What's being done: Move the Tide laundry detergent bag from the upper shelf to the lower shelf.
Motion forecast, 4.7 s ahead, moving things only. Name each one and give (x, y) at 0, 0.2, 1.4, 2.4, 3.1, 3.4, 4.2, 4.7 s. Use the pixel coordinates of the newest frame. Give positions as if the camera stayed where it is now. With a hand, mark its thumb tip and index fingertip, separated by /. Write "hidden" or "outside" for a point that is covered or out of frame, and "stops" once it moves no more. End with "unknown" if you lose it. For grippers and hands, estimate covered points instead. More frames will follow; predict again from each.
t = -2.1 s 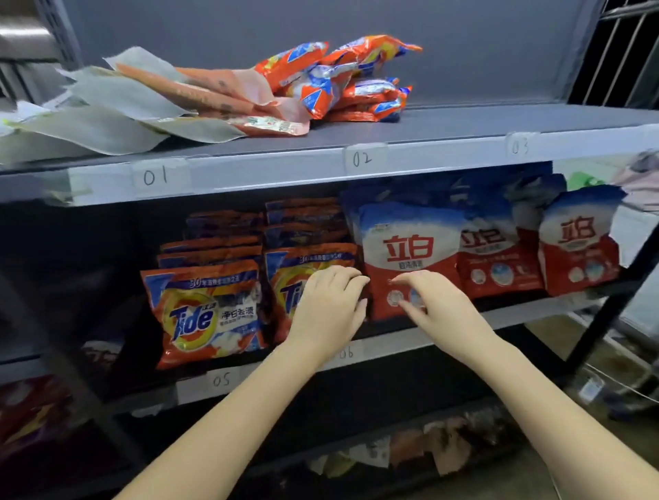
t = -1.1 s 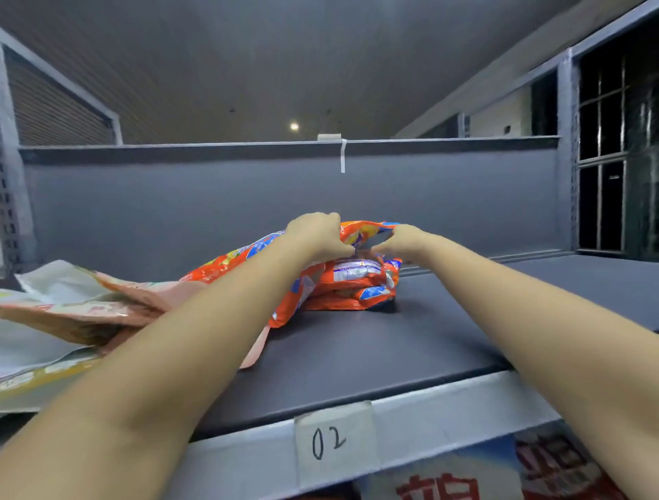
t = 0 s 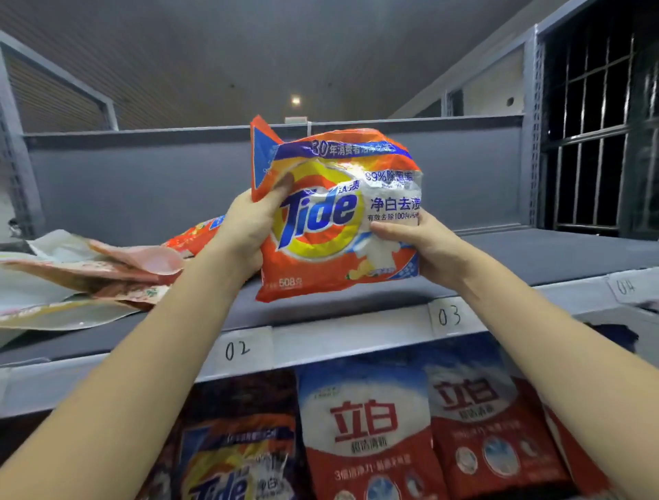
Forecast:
orange Tide detergent bag: (338, 214) (352, 262) outside outside outside outside outside hidden
left hand: (291, 172)/(301, 184) (285, 218)/(298, 225) outside outside outside outside outside outside
right hand: (366, 231)/(362, 210) (393, 282)/(383, 248) outside outside outside outside outside outside

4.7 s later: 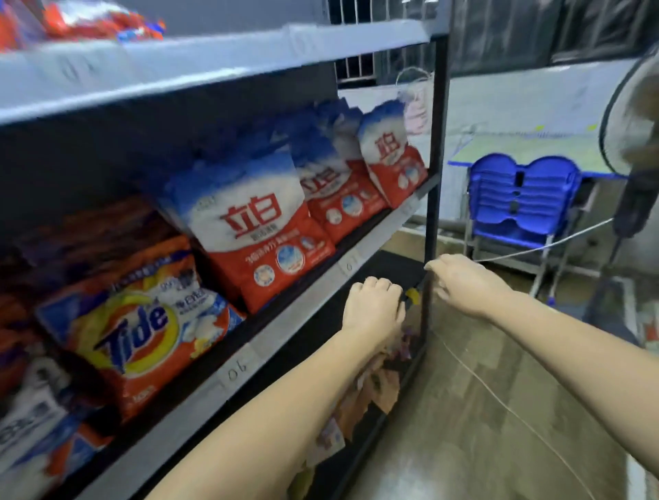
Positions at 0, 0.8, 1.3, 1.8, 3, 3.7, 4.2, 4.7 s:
orange Tide detergent bag: hidden outside outside outside outside (410, 178) (388, 271) outside
left hand: (403, 298)/(396, 288) outside outside outside outside (389, 181)/(391, 185) (328, 297)/(315, 316) outside
right hand: (431, 285)/(425, 264) outside outside/(127, 2) outside (439, 13)/(414, 2) (400, 252)/(368, 220) (433, 291)/(383, 287) outside/(272, 483)

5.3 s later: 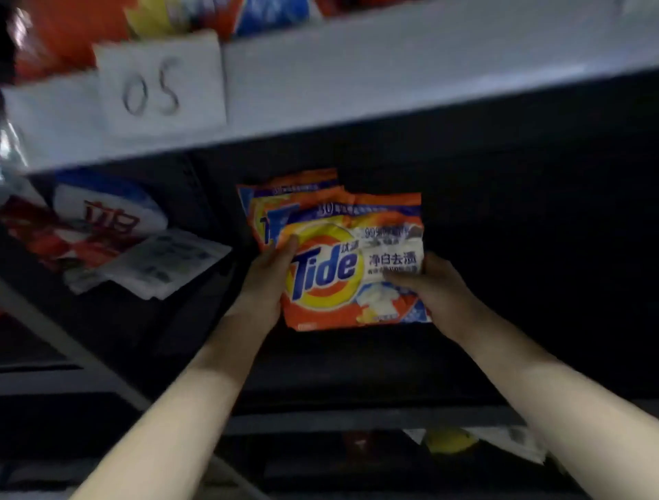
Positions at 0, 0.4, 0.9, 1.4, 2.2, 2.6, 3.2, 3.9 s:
orange Tide detergent bag: (352, 261) (300, 235) (294, 242) stops
left hand: (299, 236)/(302, 237) (264, 207)/(267, 205) (262, 230)/(252, 229) (383, 290)/(382, 271) unknown
right hand: (378, 272)/(380, 251) (324, 236)/(330, 223) (324, 242)/(340, 232) (403, 281)/(406, 271) unknown

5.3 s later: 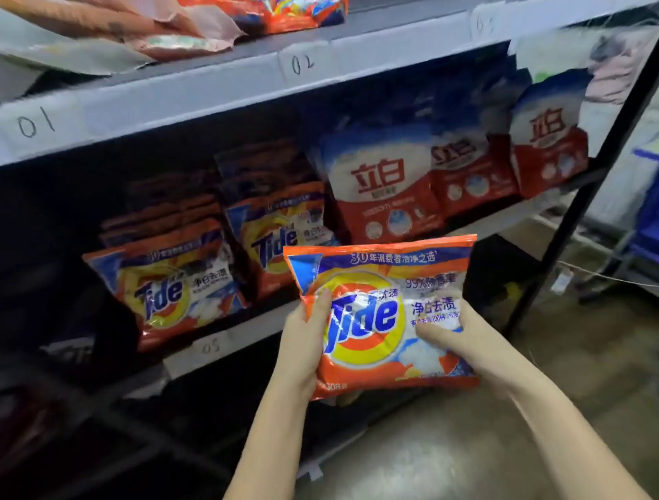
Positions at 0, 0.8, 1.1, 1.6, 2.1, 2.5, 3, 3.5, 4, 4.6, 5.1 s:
orange Tide detergent bag: (384, 316) (287, 396) (255, 363) (227, 338) (226, 337) (227, 344) stops
left hand: (334, 289)/(344, 295) (260, 390)/(267, 394) (228, 365)/(226, 362) (197, 343)/(196, 338) (196, 342)/(182, 341) (266, 346)/(259, 331) (369, 335)/(371, 326) (528, 296)/(524, 288) outside outside (298, 6)/(294, 12)
right hand: (407, 329)/(412, 296) (301, 389)/(301, 381) (266, 361)/(267, 346) (247, 351)/(247, 333) (250, 346)/(255, 330) (304, 340)/(303, 329) (382, 331)/(380, 320) (555, 293)/(555, 288) outside (329, 4)/(349, 17) (323, 10)/(334, 12)

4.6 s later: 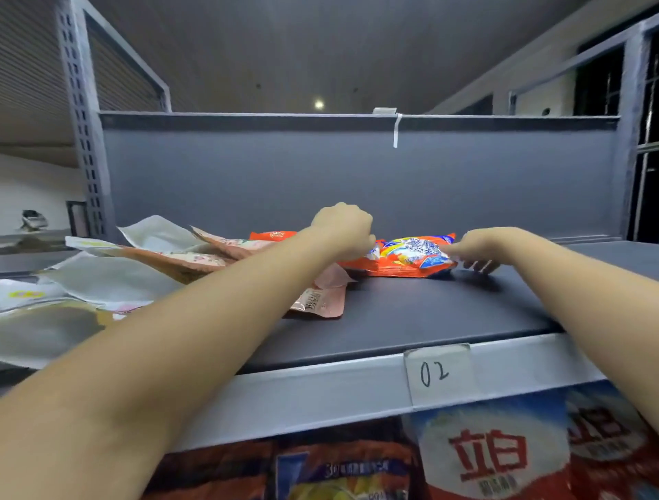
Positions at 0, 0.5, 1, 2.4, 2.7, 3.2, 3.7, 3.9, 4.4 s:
orange Tide detergent bag: (410, 257) (416, 257) (434, 246) outside outside outside outside outside outside
left hand: (367, 230)/(358, 230) (409, 251)/(402, 251) (407, 237)/(394, 238) outside outside outside outside outside outside
right hand: (439, 251)/(457, 260) (426, 246)/(439, 251) (455, 209)/(459, 207) outside outside outside outside outside outside

